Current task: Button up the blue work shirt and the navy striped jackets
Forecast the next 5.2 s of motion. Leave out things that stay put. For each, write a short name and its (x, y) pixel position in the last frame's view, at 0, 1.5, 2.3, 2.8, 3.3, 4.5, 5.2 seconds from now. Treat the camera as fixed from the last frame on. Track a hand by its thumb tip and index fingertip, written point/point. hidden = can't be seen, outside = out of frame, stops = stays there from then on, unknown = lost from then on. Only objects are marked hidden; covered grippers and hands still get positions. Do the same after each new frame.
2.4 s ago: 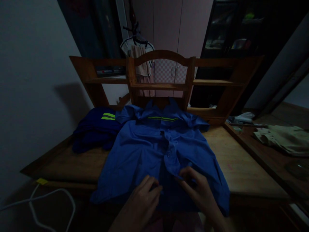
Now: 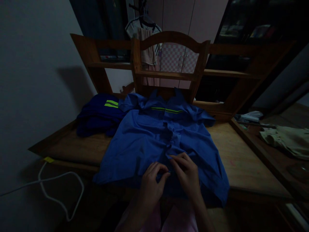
left hand: (168, 172)/(168, 173) (170, 172)/(170, 168) (168, 168)/(166, 165) (168, 167)/(166, 161) (168, 171)/(168, 161) (171, 169)/(172, 167) (172, 168)/(171, 166)
right hand: (175, 161)/(171, 158) (174, 171)/(174, 171) (175, 172)/(173, 172) (174, 173)/(174, 172) (176, 174)/(173, 174) (177, 169)/(176, 177) (176, 166)/(176, 175)

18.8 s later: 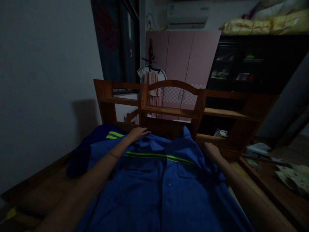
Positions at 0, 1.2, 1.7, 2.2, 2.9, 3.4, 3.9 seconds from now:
blue work shirt: (162, 190) (160, 190) (160, 192) (155, 196) (156, 202) (154, 199) (155, 202)
left hand: (147, 134)/(147, 131) (139, 135)/(136, 136) (114, 139)/(115, 138) (111, 128)/(110, 126) (149, 143)/(155, 138) (150, 148)/(152, 146) (151, 148)/(150, 154)
right hand: (199, 145)/(200, 147) (161, 133)/(158, 131) (160, 133)/(157, 132) (156, 137)/(158, 131) (173, 163)/(172, 154) (178, 149)/(176, 152) (179, 152)/(180, 159)

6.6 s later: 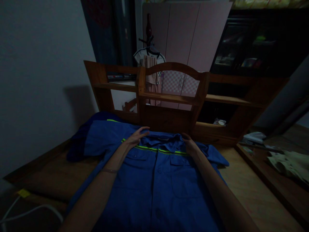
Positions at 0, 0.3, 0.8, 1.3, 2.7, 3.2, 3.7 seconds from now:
blue work shirt: (154, 184) (154, 185) (154, 184) (155, 180) (155, 177) (153, 179) (153, 178)
right hand: (182, 139)/(181, 134) (181, 136)/(180, 136) (182, 135)/(182, 133) (174, 131)/(175, 125) (234, 143)/(233, 147) (228, 149)/(226, 145) (224, 147)/(224, 143)

